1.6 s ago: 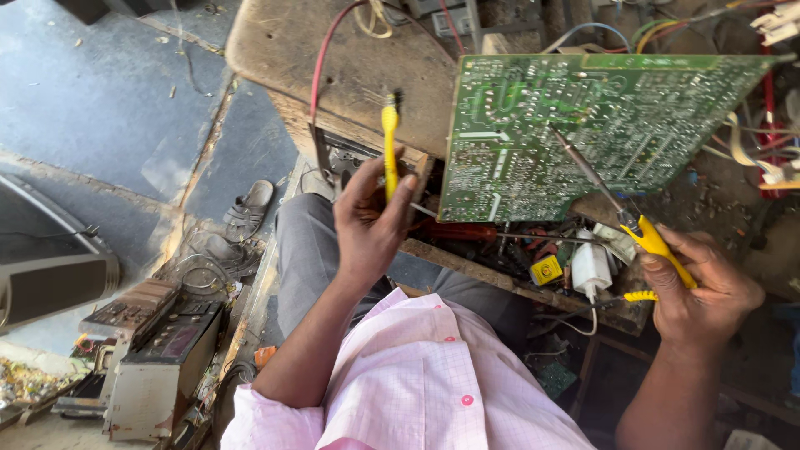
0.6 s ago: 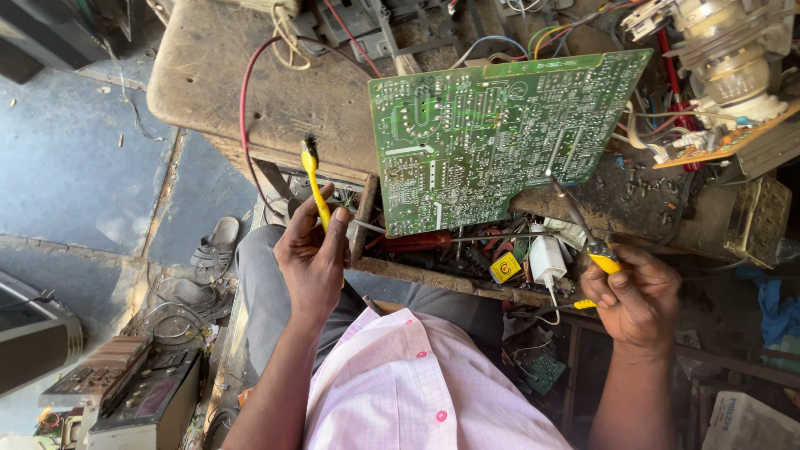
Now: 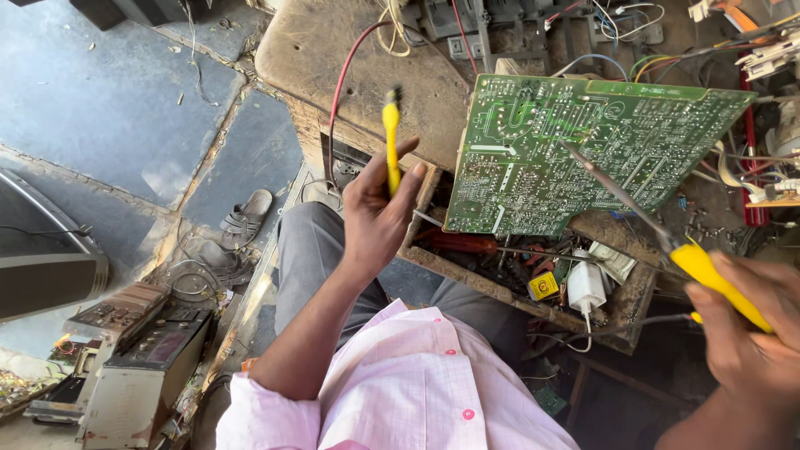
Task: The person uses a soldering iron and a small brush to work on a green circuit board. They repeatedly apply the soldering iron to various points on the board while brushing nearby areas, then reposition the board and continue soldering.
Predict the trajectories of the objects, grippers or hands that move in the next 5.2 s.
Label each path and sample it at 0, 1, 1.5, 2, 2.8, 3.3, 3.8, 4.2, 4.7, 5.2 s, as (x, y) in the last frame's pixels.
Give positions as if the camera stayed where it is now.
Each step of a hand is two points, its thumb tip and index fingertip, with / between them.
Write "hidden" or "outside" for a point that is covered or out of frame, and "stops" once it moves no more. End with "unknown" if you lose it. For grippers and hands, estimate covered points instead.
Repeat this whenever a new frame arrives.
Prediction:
yellow-handled soldering iron: (684, 255) (619, 219) (627, 214) (640, 208) (658, 188) (667, 180) (675, 155) (676, 141) (670, 160) (665, 168)
yellow toothbrush: (392, 156) (443, 135) stops
left hand: (421, 172)/(417, 142) (467, 155)/(469, 122) stops
right hand: (697, 288)/(716, 269) (632, 243)/(647, 221) (646, 241)/(647, 221) (672, 235)/(651, 212) (710, 231)/(676, 198) (724, 227)/(690, 197) (681, 175)/(689, 163) (656, 152)/(667, 150) (686, 201)/(688, 179) (700, 216)/(685, 192)

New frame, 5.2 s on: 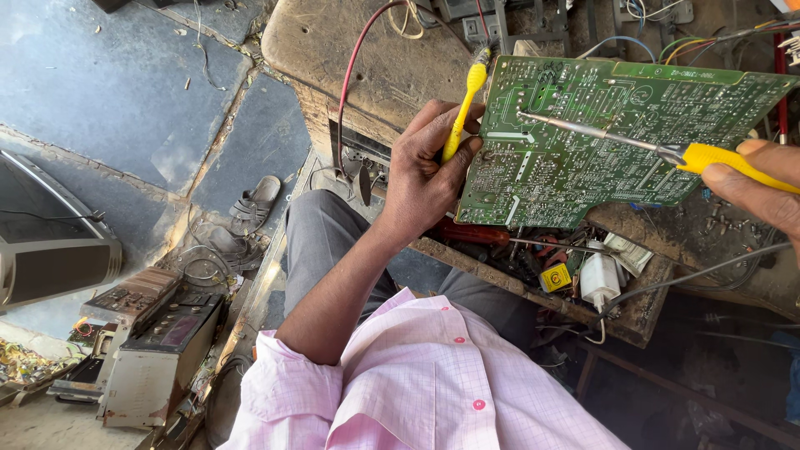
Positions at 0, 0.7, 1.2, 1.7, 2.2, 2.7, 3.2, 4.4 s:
yellow-handled soldering iron: (692, 157) (697, 149) (702, 146) (707, 142) (708, 121) (707, 121) (705, 113) (694, 118)
right hand: (727, 209)/(714, 184) (728, 192)/(722, 162) (719, 152)/(706, 125) (704, 134)/(698, 105) (702, 120)/(681, 92) (698, 115)/(670, 88) (697, 108)/(660, 85) (686, 110)/(655, 83)

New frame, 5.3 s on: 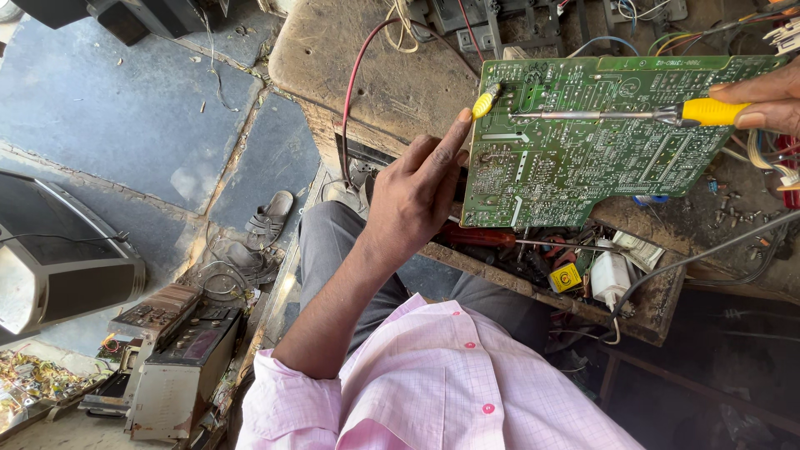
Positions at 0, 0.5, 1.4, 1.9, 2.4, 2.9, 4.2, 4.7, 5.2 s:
yellow-handled soldering iron: (691, 112) (689, 115) (669, 201) (658, 247) (572, 245) (566, 241) (519, 257) stops
yellow toothbrush: (474, 120) (494, 119) (516, 183) (420, 127) (451, 114) (459, 111) (447, 120) stops
left hand: (461, 166)/(465, 112) (461, 179)/(482, 116) (450, 204)/(489, 149) (442, 152)/(428, 108) (473, 140)/(467, 99) (472, 143)/(474, 106) (465, 147)/(471, 126) (462, 146)/(466, 123) (459, 146)/(464, 121)

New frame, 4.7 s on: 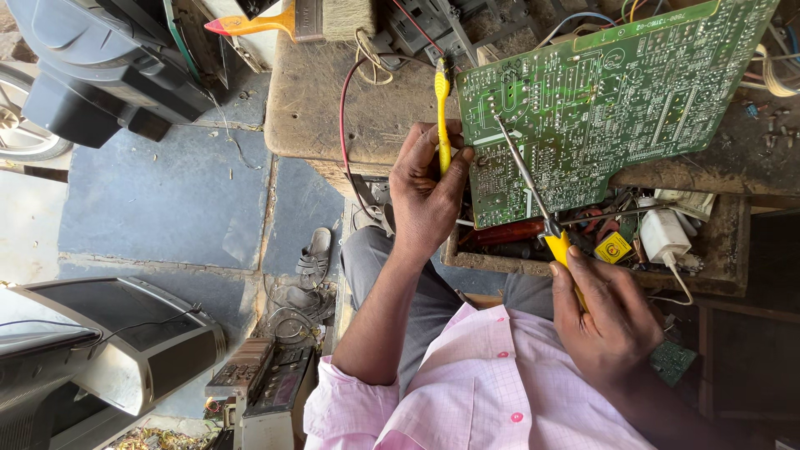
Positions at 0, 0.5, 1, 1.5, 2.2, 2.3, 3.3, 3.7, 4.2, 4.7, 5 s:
yellow-handled soldering iron: (558, 244) (557, 242) (554, 244) (550, 243) (550, 242) (551, 241) (553, 238) (602, 250) (619, 235) (625, 205) (624, 200)
yellow toothbrush: (444, 131) (441, 132) (442, 130) (442, 130) (441, 131) (434, 132) (474, 115) (492, 174) (405, 138) (427, 107) (429, 108)
left hand: (469, 152)/(466, 129) (467, 152)/(464, 127) (468, 152)/(466, 130) (468, 151)/(467, 130) (460, 149)/(453, 115) (451, 144)/(438, 104) (445, 177)/(473, 114) (449, 185)/(477, 138) (421, 163)/(408, 115) (460, 114)/(440, 67) (468, 121)/(456, 86)
right hand: (558, 266)/(574, 245) (556, 266)/(571, 245) (552, 275)/(568, 251) (548, 272)/(565, 245) (550, 266)/(565, 242) (550, 267)/(565, 242) (556, 267)/(573, 241) (600, 271)/(629, 252) (626, 255)/(644, 231) (631, 230)/(646, 198) (630, 224)/(643, 195)

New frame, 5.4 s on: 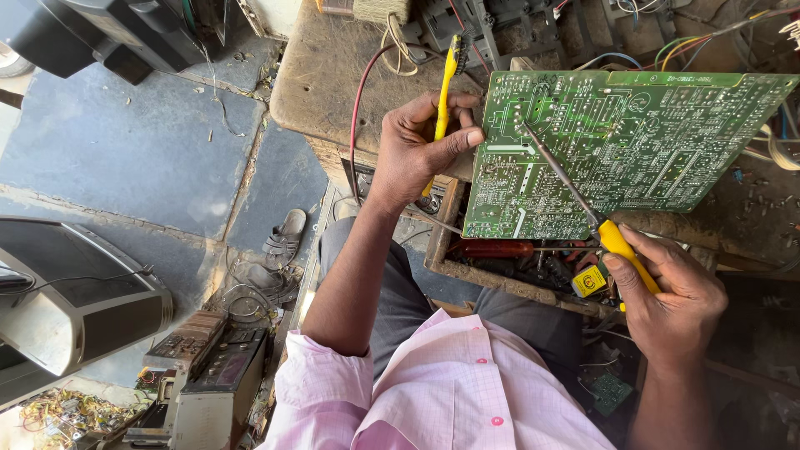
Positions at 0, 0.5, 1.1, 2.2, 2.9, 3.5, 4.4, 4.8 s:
yellow-handled soldering iron: (608, 231) (595, 246) (590, 246) (550, 256) (546, 252) (543, 249) (603, 270) (627, 256)
yellow toothbrush: (442, 116) (439, 116) (436, 116) (430, 125) (418, 122) (439, 141) (486, 129) (442, 122)
left hand: (478, 138)/(475, 101) (478, 137)/(473, 101) (475, 136)/(470, 103) (473, 147)/(475, 123) (441, 126)/(453, 113) (439, 163)/(440, 110) (457, 197)/(491, 149) (449, 152)/(447, 104)
right hand: (612, 254)/(627, 228) (604, 270)/(618, 251) (591, 269)/(609, 249) (547, 283)/(561, 263) (543, 280)/(559, 258) (542, 276)/(558, 252) (586, 294)/(619, 279) (622, 279)/(652, 263)

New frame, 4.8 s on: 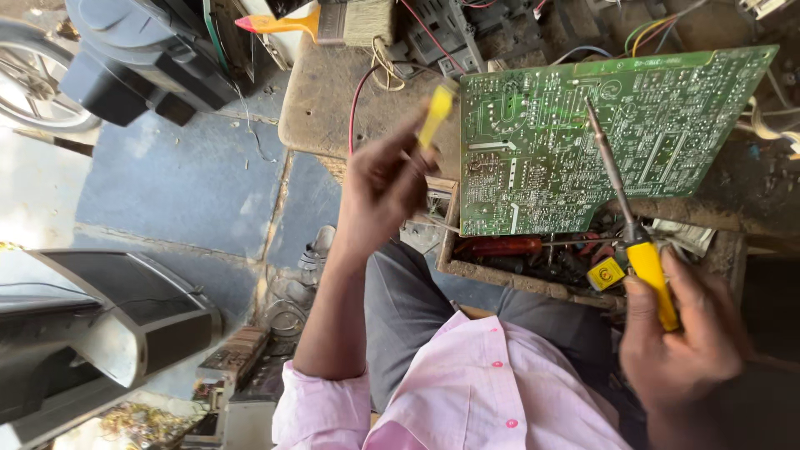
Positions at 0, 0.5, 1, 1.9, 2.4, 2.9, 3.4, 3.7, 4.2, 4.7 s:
yellow-handled soldering iron: (640, 251) (636, 221) (625, 217) (613, 223) (614, 222) (614, 222) (622, 214) (634, 203) (640, 188) (637, 182)
yellow toothbrush: (428, 131) (432, 110) (433, 115) (436, 125) stops
left hand: (437, 160)/(433, 114) (470, 129)/(455, 73) (473, 135)/(459, 76) (473, 141)/(471, 109) (473, 146)/(472, 115) (473, 146)/(472, 107) (474, 145)/(472, 107) (473, 145)/(473, 109) (472, 142)/(471, 106) (467, 142)/(466, 102)
right hand: (637, 276)/(667, 257) (645, 249)/(661, 219) (633, 241)/(648, 215) (618, 250)/(631, 223) (628, 249)/(634, 219) (629, 250)/(628, 217) (638, 238)/(637, 207) (651, 227)/(649, 192) (660, 208)/(655, 177) (653, 201)/(652, 168)

